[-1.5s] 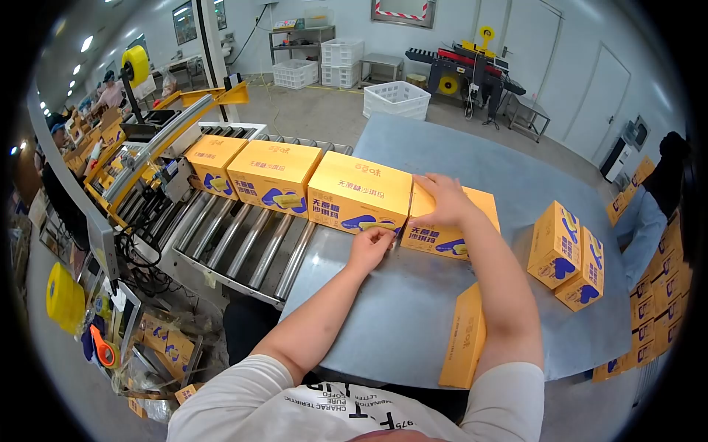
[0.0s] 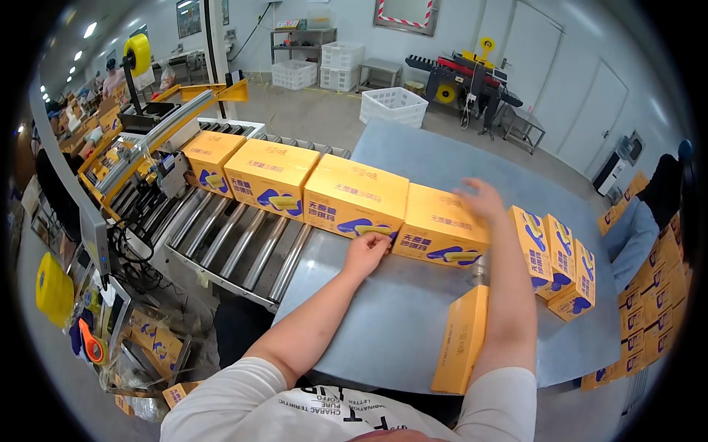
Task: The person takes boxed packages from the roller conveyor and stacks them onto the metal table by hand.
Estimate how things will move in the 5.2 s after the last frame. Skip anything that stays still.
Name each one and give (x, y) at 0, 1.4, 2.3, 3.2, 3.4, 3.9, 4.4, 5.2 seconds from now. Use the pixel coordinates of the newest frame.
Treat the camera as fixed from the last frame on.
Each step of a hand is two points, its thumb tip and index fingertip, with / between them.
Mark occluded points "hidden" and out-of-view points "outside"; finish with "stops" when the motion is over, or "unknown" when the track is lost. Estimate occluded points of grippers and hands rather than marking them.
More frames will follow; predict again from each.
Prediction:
yellow snack carton: (442, 227) (523, 256) (565, 250) (565, 250) (565, 250) (565, 250) (565, 250) hidden
yellow snack carton: (354, 199) (354, 199) (452, 217) (552, 257) (552, 257) (552, 257) (552, 257) hidden
yellow snack carton: (271, 177) (271, 177) (271, 177) (271, 177) (271, 177) (478, 238) (485, 226) hidden
yellow snack carton: (212, 161) (212, 161) (212, 161) (212, 161) (212, 161) (212, 161) (212, 161) (336, 258)
left hand: (387, 239)/(389, 242) (388, 239)/(387, 243) (388, 239)/(386, 243) (376, 230)/(378, 231) (373, 229)/(375, 230) (382, 237)/(383, 238) (387, 241)/(387, 243) (391, 237)/(387, 244)
right hand: (456, 196)/(464, 181) (499, 213)/(506, 198) (434, 209)/(451, 167) (468, 196)/(472, 194) (458, 189)/(463, 193) (438, 244)/(446, 190) (454, 200)/(472, 178) (400, 229)/(401, 188)

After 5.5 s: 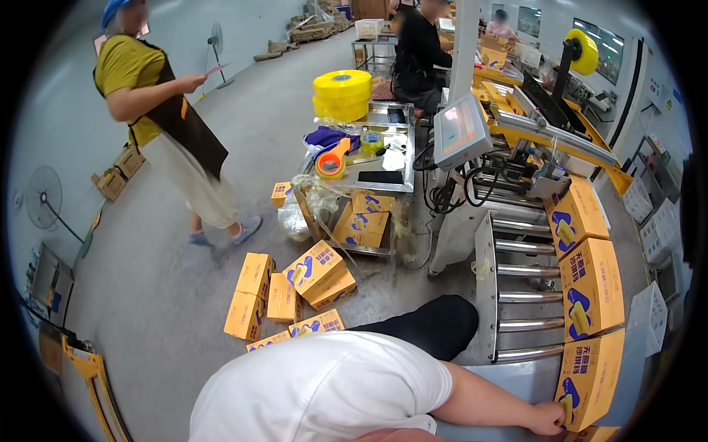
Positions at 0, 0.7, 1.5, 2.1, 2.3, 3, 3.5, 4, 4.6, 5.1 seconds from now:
yellow snack carton: (590, 378) (590, 378) (594, 432) hidden hidden hidden hidden hidden hidden hidden

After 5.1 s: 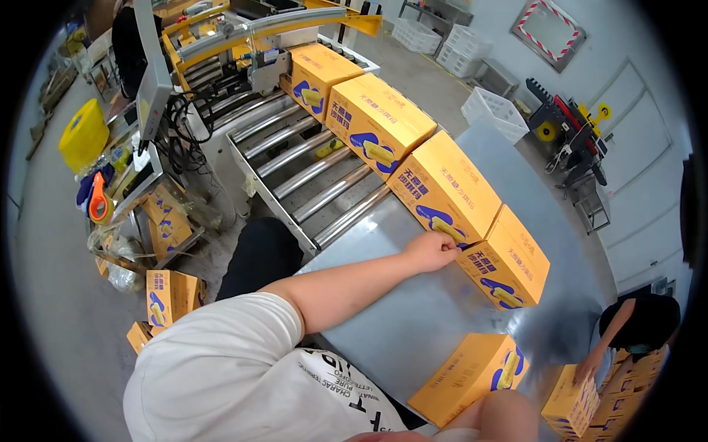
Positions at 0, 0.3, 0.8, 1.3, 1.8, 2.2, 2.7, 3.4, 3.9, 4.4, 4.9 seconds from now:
yellow snack carton: (506, 261) (506, 261) (566, 313) (600, 354) (600, 354) (600, 354) (600, 354) hidden hidden hidden hidden
yellow snack carton: (445, 190) (445, 190) (445, 190) (517, 264) (549, 299) (549, 299) (549, 299) hidden hidden hidden hidden
yellow snack carton: (379, 122) (379, 122) (379, 122) (379, 122) (501, 212) (507, 252) (558, 300) (559, 303) (559, 303) hidden hidden
yellow snack carton: (322, 78) (322, 78) (322, 78) (322, 78) (322, 78) (322, 78) (322, 78) (470, 219) (518, 268) (559, 297) (559, 297)
left hand: (458, 252)/(449, 256) (458, 252)/(449, 257) (459, 253)/(451, 257) (456, 247)/(451, 251) (437, 207)/(430, 207) (436, 209)/(429, 193) (459, 245)/(454, 246) (432, 198)/(417, 190) (464, 262)/(461, 257) (461, 243)/(455, 247) (454, 230)/(451, 232)

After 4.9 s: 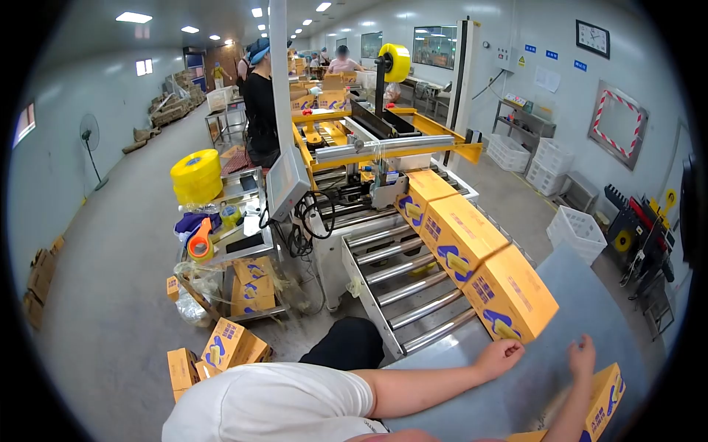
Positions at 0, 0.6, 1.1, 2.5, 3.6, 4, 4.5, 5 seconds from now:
yellow snack carton: (510, 295) (528, 319) (545, 346) (591, 381) stops
yellow snack carton: (464, 236) (464, 236) (464, 236) (464, 236) (464, 236) (464, 236) (563, 327) (581, 368)
left hand: (522, 350)/(520, 352) (516, 335)/(505, 337) (523, 349)/(528, 340) (521, 380)/(520, 379) (524, 383)/(522, 380) (528, 357)/(523, 373) (525, 355)/(526, 370) (524, 363)/(525, 371)
right hand: (573, 345)/(584, 338) (583, 325)/(571, 319) (521, 357)/(539, 334) outside/(558, 367) outside/(559, 386) (611, 317)/(601, 311) (550, 346)/(569, 323) (546, 365)/(578, 320)

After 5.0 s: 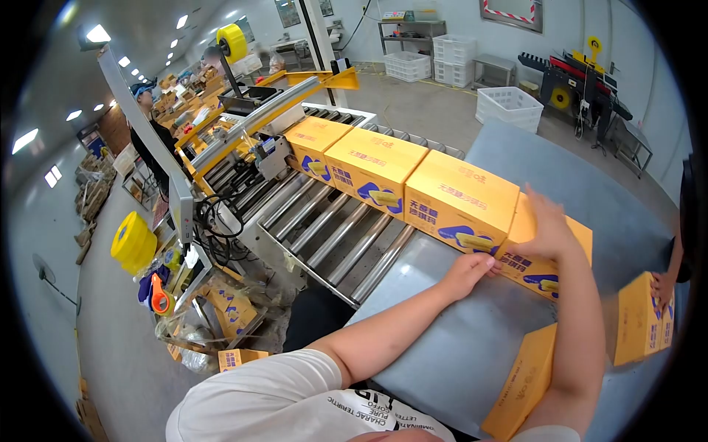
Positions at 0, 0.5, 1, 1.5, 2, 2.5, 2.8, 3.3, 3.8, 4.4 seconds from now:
yellow snack carton: (544, 252) (603, 266) (603, 266) (603, 266) (603, 266) (603, 266) hidden hidden hidden hidden
yellow snack carton: (461, 204) (472, 209) (494, 236) (603, 245) (624, 269) (624, 269) (624, 269) (624, 269) hidden hidden
yellow snack carton: (375, 170) (375, 170) (375, 170) (375, 170) (454, 214) (486, 242) (533, 270) hidden hidden hidden
yellow snack carton: (317, 146) (317, 146) (317, 146) (317, 146) (317, 146) (317, 146) (317, 146) (317, 146) (317, 146) (480, 230)
left hand: (490, 260)/(498, 267) (463, 232)/(458, 234) (474, 240)/(463, 220) (487, 253)/(485, 252) (476, 240)/(478, 248) (443, 222)/(434, 224) (475, 241)/(477, 234) (488, 256)/(491, 257) (484, 250)/(489, 255) (451, 225)/(442, 223)
right hand: (516, 252)/(530, 189) (539, 202)/(551, 186) (473, 265)/(471, 235) (564, 245)/(580, 237) (542, 191)/(544, 191) (529, 191)/(531, 185) (472, 269)/(476, 237) (554, 249)/(574, 242) (543, 196)/(549, 200) (542, 186)/(534, 188)

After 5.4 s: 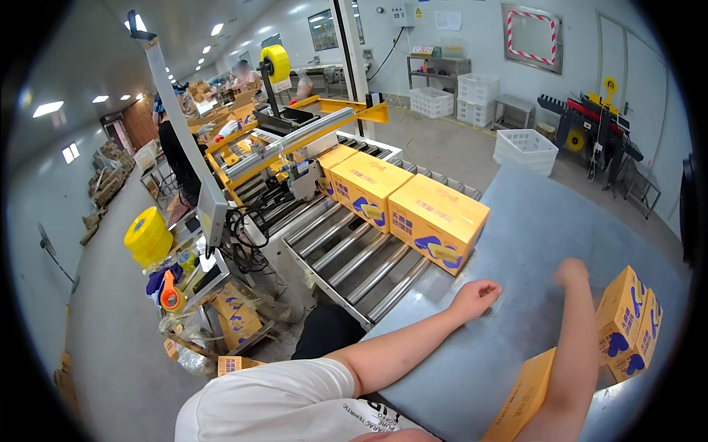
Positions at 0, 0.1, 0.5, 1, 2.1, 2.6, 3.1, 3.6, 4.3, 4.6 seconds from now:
yellow snack carton: (438, 222) (438, 222) (478, 246) (506, 272) (606, 303) stops
yellow snack carton: (371, 190) (371, 190) (371, 190) (371, 190) (528, 256) (526, 262) (522, 259) (563, 273) (603, 293) (603, 293)
yellow snack carton: (334, 167) (334, 167) (334, 167) (334, 167) (334, 167) (334, 167) (334, 167) (334, 167) (334, 167) (456, 252)
left hand: (500, 292)/(499, 293) (500, 293)/(500, 295) (470, 262)/(471, 272) (473, 262)/(463, 248) (488, 276)/(492, 285) (454, 252)/(457, 253) (473, 260)/(479, 261) (499, 299)/(501, 290) (491, 275)/(492, 279) (466, 257)/(466, 266)
right hand: (557, 276)/(565, 273) (547, 264)/(555, 262) (534, 239)/(539, 227) (490, 281)/(497, 248) (543, 231)/(534, 231) (526, 238)/(524, 235) (489, 274)/(486, 255) (541, 261)/(542, 250) (549, 239)/(554, 235) (539, 229)/(531, 228)

